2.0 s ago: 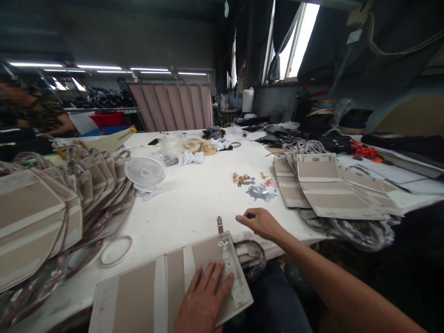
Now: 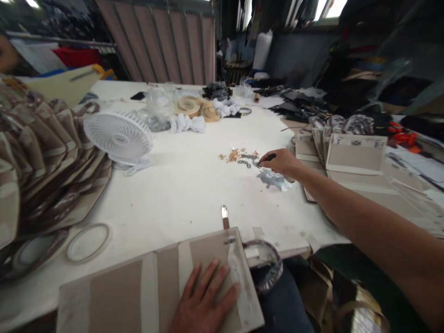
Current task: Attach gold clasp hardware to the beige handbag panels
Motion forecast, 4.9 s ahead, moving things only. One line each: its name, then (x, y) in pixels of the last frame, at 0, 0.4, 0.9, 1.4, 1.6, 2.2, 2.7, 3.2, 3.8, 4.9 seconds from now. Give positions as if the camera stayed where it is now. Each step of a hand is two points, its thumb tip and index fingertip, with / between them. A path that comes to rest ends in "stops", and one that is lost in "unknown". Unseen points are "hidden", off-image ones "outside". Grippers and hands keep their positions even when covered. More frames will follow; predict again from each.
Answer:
beige and brown handbag panel: (163, 291) (164, 321) (166, 323) (165, 325) (166, 325) (165, 324) (165, 321) (168, 314) (167, 319) hidden
tape-wrapped hand tool: (271, 158) (249, 263) (244, 268) (243, 266) (243, 262) (251, 263) (277, 281) (256, 265) (231, 303) (222, 316)
small metal backing plate: (257, 166) (237, 280) (238, 286) (238, 285) (238, 281) (239, 279) (239, 279) (240, 280) (241, 284) hidden
left hand: (218, 315)/(241, 294) outside/(244, 304) outside/(243, 300) outside/(244, 298) outside/(243, 294) outside/(245, 295) outside/(245, 294) outside/(244, 291) outside/(243, 294) unknown
right hand: (263, 167)/(261, 166) (240, 279)/(233, 279) (242, 279)/(234, 280) (243, 278)/(236, 279) (242, 276)/(235, 278) (250, 275)/(243, 274) (246, 257)/(258, 267) (271, 226)/(277, 243) (196, 285)/(228, 305) (179, 321)/outside

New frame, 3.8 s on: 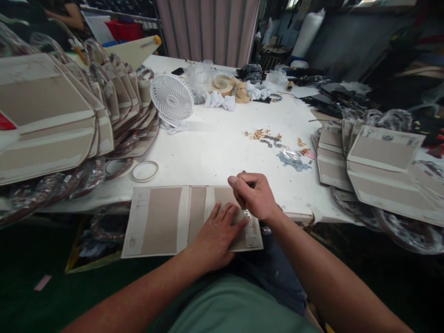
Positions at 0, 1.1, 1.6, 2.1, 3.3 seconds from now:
beige and brown handbag panel: (194, 220) hidden (193, 218) (193, 222) (263, 277)
tape-wrapped hand tool: (248, 196) (244, 195) (245, 202) (251, 206) (375, 273)
right hand: (229, 179)/(245, 201) (220, 189)/(240, 207) (236, 187)/(248, 210) (255, 183)/(260, 207) (401, 207)/(337, 235)

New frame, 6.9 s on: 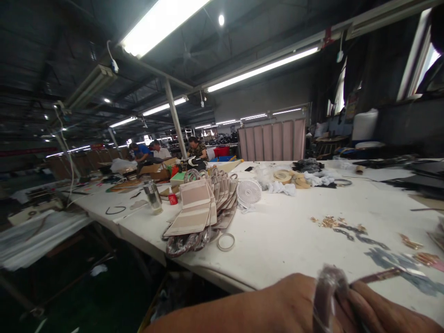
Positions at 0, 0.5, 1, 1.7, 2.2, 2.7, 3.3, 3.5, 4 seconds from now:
beige and brown handbag panel: (340, 314) (345, 325) outside (347, 325) (345, 327) (337, 327) (331, 292) (352, 282) outside

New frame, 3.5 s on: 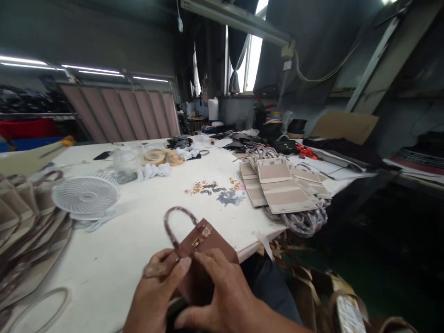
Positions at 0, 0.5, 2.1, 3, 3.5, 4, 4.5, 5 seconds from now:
beige and brown handbag panel: (205, 259) outside (235, 278) (231, 301) (236, 295) (235, 300) (229, 303) (232, 314)
tape-wrapped hand tool: hidden hidden (213, 241) hidden hidden (217, 247) (212, 267) (197, 265)
small metal backing plate: hidden (129, 286) (202, 322) outside outside (201, 326) (204, 322) (203, 328)
left hand: (187, 263)/(179, 253) (141, 290)/(109, 233) (199, 297)/(209, 301) (203, 329)/(211, 330) (199, 306)/(207, 316) (202, 293)/(209, 293) stops
right hand: (182, 320)/(194, 264) (236, 273)/(230, 260) (221, 217)/(214, 223) (197, 273)/(190, 263) (188, 230)/(190, 231) (204, 244)/(213, 257) (214, 245)/(220, 263) (180, 260)/(196, 274)

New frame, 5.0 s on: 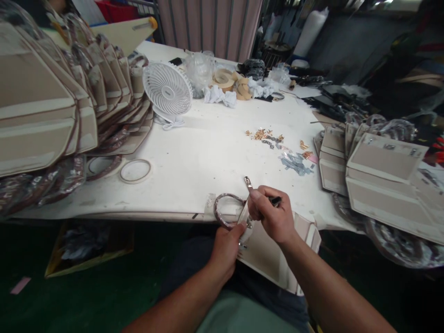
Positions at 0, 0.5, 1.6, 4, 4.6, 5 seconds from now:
beige and brown handbag panel: (274, 257) (272, 250) (284, 235) (253, 236) (272, 240) (277, 247)
tape-wrapped hand tool: (267, 204) (273, 208) (262, 196) hidden (318, 181) (296, 214)
small metal backing plate: hidden hidden hidden hidden (307, 168) (265, 194)
left hand: (249, 221)/(250, 226) (248, 221)/(249, 228) (243, 213)/(250, 197) (253, 231)/(246, 215) (251, 220)/(251, 200) (251, 219)/(253, 199)
right hand: (252, 190)/(260, 211) (260, 196)/(266, 217) (257, 195)/(259, 194) unknown

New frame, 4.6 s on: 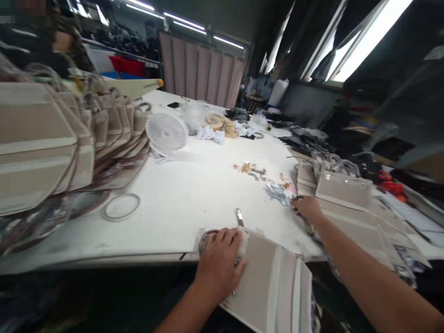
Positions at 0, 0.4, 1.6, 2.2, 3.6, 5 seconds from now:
beige and brown handbag panel: (267, 282) (273, 291) (269, 269) (272, 288) (267, 289) (360, 312)
tape-wrapped hand tool: (302, 213) (287, 249) (253, 235) (289, 233) (250, 218) hidden
small metal backing plate: (291, 201) (257, 229) hidden (249, 234) (249, 236) hidden
left hand: (245, 259)/(244, 236) (245, 257)/(245, 234) (240, 230)/(241, 229) (248, 230)/(240, 232) (246, 229)/(238, 238) (333, 256)/(306, 256)
right hand: (290, 200)/(292, 200) (266, 231)/(261, 230) (252, 239)/(248, 235) (289, 209)/(288, 228) (239, 201)/(247, 221) unknown

